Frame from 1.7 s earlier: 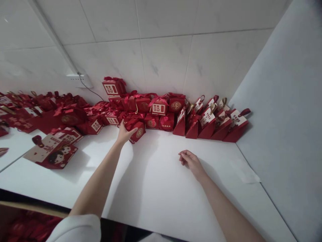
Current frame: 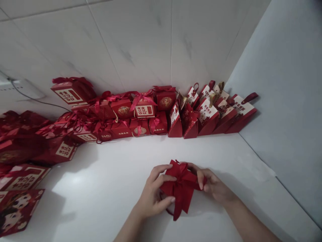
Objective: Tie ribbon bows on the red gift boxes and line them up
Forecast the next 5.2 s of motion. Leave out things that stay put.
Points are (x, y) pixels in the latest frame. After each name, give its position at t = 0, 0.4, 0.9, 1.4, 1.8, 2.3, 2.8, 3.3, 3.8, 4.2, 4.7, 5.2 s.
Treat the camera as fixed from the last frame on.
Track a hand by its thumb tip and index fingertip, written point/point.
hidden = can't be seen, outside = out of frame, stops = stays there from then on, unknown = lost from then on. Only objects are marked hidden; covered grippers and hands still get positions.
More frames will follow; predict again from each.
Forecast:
red gift box with gold emblem and ribbon bow: (180, 186) (179, 186) (177, 183) (178, 185) (176, 185) (175, 186) (178, 186) (178, 191) (164, 196) (160, 209) (155, 201) (160, 195)
left hand: (175, 201)/(176, 180) (170, 194)/(175, 179) (163, 196)/(162, 163) (172, 197)/(172, 170) (176, 202)/(167, 181) (170, 198)/(170, 172) (180, 197)/(174, 187) (178, 199)/(173, 203) (155, 179)/(148, 188) (160, 196)/(152, 202) (148, 187)/(139, 199) (151, 186)/(147, 196)
right hand: (204, 188)/(201, 190) (200, 170)/(203, 187) (204, 183)/(202, 168) (191, 226)/(181, 213) (192, 188)/(188, 170) (198, 186)/(192, 170) (200, 180)/(194, 175) (203, 190)/(198, 176) (190, 210)/(185, 221) (173, 207)/(177, 208) (163, 187)/(171, 186) (169, 188)/(172, 183)

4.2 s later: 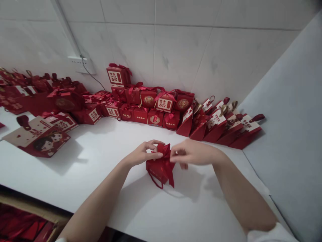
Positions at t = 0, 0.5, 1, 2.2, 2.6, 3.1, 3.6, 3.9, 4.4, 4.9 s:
red gift box with gold emblem and ribbon bow: (159, 165) (157, 160) (161, 159) (159, 158) (159, 160) (159, 159) (158, 157) (155, 153) stops
left hand: (163, 154)/(155, 159) (156, 146)/(146, 154) (158, 147)/(152, 156) (158, 148)/(150, 154) (160, 161)/(148, 158) (159, 149)/(151, 158) (158, 148)/(149, 155) (153, 138)/(159, 144) (155, 139)/(153, 148) (153, 137)/(151, 146)
right hand: (172, 160)/(174, 165) (168, 148)/(173, 151) (172, 152)/(173, 152) (169, 152)/(175, 159) (169, 152)/(174, 159) (169, 150)/(173, 158) (169, 147)/(171, 150) (157, 164)/(155, 160) (161, 166)/(150, 162) (168, 170)/(152, 166)

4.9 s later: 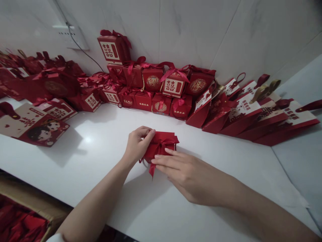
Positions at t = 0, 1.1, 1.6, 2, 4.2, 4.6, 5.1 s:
red gift box with gold emblem and ribbon bow: (160, 148) (159, 151) (160, 152) (160, 151) (167, 140) (170, 142) (166, 141)
left hand: (156, 131)/(153, 141) (160, 145)/(158, 142) (162, 140)/(156, 142) (163, 143)/(155, 141) (162, 148)/(159, 121) (151, 137)/(150, 125) (159, 136)/(159, 141)
right hand: (174, 177)/(154, 169) (169, 186)/(166, 151) (177, 159)/(167, 159) (171, 170)/(173, 182) unknown

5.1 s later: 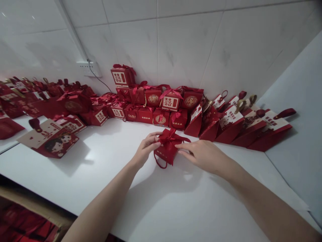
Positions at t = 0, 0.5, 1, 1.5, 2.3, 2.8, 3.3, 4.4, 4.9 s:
red gift box with gold emblem and ribbon bow: (167, 147) (154, 163) (146, 166) (158, 153) (159, 156) (162, 159) (162, 159) (158, 161) (158, 162)
left hand: (161, 142)/(162, 147) (151, 134)/(147, 146) (147, 159)/(147, 159) (158, 145)/(156, 146) (156, 155)/(154, 158) (161, 148)/(155, 157) (159, 157)/(155, 158) (157, 141)/(155, 151) (158, 159)/(157, 154)
right hand: (182, 151)/(176, 148) (187, 193)/(171, 184) (163, 183)/(167, 195) (172, 159)/(178, 166) (169, 173)/(168, 174) (172, 183)/(160, 187) (179, 189)/(179, 194) (173, 183)/(162, 185) (172, 197)/(161, 190)

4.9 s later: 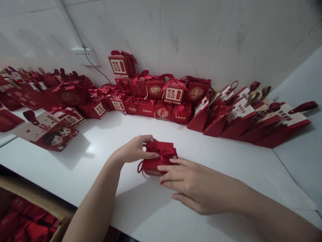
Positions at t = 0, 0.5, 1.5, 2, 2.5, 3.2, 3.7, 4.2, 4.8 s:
red gift box with gold emblem and ribbon bow: (158, 158) (159, 160) (170, 151) (167, 149) (168, 150) (172, 152) (168, 150) (166, 152) (165, 155)
left hand: (159, 155)/(158, 149) (157, 157)/(151, 149) (164, 140)/(161, 151) (164, 138)/(159, 149) (165, 154)/(163, 145) (163, 152)/(163, 155) (152, 141)/(150, 145) (154, 130)/(147, 144) (152, 129)/(145, 145)
right hand: (173, 196)/(162, 188) (183, 206)/(180, 201) (188, 161)/(179, 137) (190, 160)/(183, 140) (188, 162)/(182, 141) (193, 156)/(182, 138) (190, 157)/(182, 137) (187, 159)/(181, 138) (185, 160)/(180, 139)

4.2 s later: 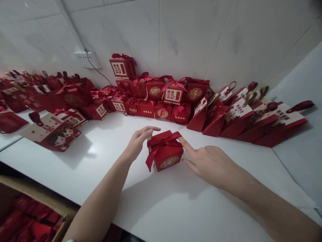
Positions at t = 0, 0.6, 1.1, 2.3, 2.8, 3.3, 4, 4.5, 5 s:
red gift box with gold emblem and ribbon bow: (166, 151) (164, 154) (162, 150) (166, 125) (166, 132) stops
left hand: (154, 129)/(147, 143) (152, 129)/(146, 144) (148, 127)/(147, 140) (158, 127)/(158, 120) (157, 131)/(159, 124) (154, 129)/(159, 123) (153, 127)/(163, 127) (153, 127)/(165, 130) (153, 127)/(166, 130)
right hand: (186, 157)/(180, 138) (184, 158)/(180, 138) (182, 154)/(178, 136) (174, 134)/(173, 122) (175, 138)/(176, 127) (176, 142)/(176, 126) (178, 138)/(178, 127) (178, 138)/(174, 133) (177, 137)/(174, 132)

